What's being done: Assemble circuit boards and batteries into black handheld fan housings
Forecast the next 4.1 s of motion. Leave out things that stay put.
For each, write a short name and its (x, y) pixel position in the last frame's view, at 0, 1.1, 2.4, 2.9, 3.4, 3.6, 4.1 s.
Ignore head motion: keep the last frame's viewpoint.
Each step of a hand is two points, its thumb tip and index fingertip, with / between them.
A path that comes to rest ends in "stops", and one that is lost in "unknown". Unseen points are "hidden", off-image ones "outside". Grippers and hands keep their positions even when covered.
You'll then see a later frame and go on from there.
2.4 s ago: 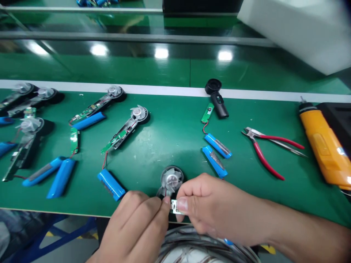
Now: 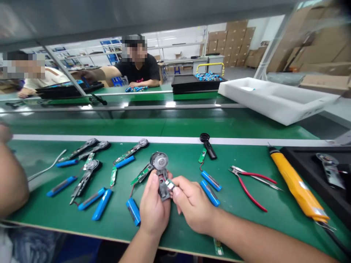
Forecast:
black fan housing with wired circuit board and battery: (162, 174) (159, 171) hidden hidden (173, 203) (179, 200) (176, 201)
left hand: (157, 171)/(163, 172) (156, 172)/(159, 169) (165, 213)/(162, 213) (157, 221)/(160, 220) (167, 216)/(185, 203) (174, 212)/(189, 202) (169, 214)/(181, 203)

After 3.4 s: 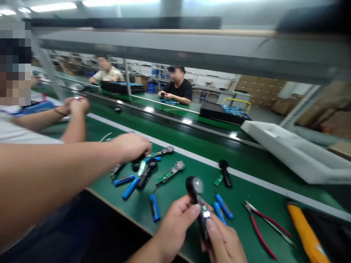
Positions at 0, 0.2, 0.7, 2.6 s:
black fan housing with wired circuit board and battery: (199, 202) (203, 202) (200, 203) (175, 139)
left hand: (200, 205)/(208, 206) (206, 205)/(213, 207) (197, 207)/(204, 206) (163, 199)/(164, 202)
right hand: (207, 218)/(193, 219) (210, 216)/(208, 237) (208, 215)/(212, 238) (180, 147)/(182, 144)

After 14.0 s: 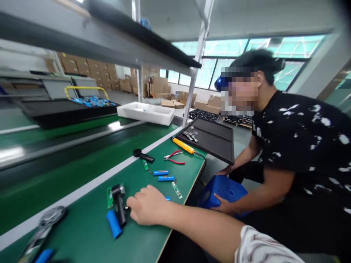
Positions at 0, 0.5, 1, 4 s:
right hand: (129, 212)/(133, 206) (128, 217)/(134, 215) (132, 213)/(135, 212) outside

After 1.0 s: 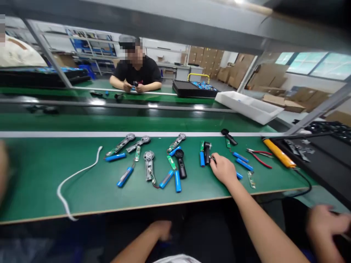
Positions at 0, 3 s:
black round-head fan housing with circuit board: (149, 165) (166, 146)
left hand: (183, 244)/(182, 237) (179, 138)/(173, 135)
right hand: (212, 163)/(212, 164) (173, 156)/(174, 149)

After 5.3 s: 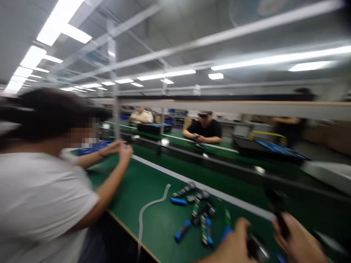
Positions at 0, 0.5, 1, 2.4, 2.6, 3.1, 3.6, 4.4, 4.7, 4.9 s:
black round-head fan housing with circuit board: (256, 247) (246, 195) (231, 197) (239, 198) (240, 199) (242, 202) (239, 196) (241, 205) (242, 205) (241, 201)
left hand: (242, 228)/(241, 219) (252, 208)/(251, 204) (245, 200)/(241, 204) (246, 204)/(239, 203) (245, 204)/(239, 204) (243, 206)/(239, 206) (244, 201)/(242, 204) unknown

